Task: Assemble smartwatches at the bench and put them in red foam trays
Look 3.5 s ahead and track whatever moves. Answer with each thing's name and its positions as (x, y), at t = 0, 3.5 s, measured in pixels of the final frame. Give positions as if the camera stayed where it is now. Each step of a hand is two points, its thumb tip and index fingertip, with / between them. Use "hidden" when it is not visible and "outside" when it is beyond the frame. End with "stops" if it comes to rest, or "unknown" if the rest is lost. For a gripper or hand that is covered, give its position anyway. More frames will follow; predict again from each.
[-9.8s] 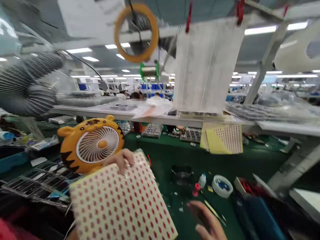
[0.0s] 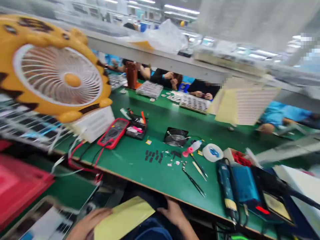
clear parts tray topped with adhesive sheets: (39, 223) outside
left hand: (105, 223)/(113, 215) outside
right hand: (160, 210)/(160, 191) (69, 209)/(76, 209)

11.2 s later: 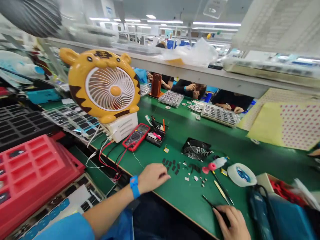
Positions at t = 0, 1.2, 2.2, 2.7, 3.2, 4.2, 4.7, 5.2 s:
left hand: (169, 177)/(164, 179) (172, 149)/(175, 149) (169, 153)/(173, 149) (99, 200)/(102, 202) outside outside unknown

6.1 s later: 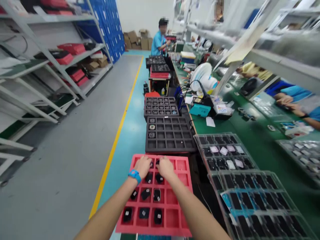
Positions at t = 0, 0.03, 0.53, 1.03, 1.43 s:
black smartwatch body: (150, 164) (150, 164) (145, 161) (140, 175) hidden
black smartwatch body: (158, 163) (157, 162) (162, 162) (159, 175) hidden
left hand: (153, 164)/(151, 162) (153, 164)/(151, 162) (146, 161)/(147, 159) (145, 173)/(144, 175) (148, 178)/(149, 172)
right hand: (157, 164)/(159, 160) (157, 164)/(158, 160) (158, 161)/(158, 160) (158, 179)/(158, 173) (159, 180)/(157, 173)

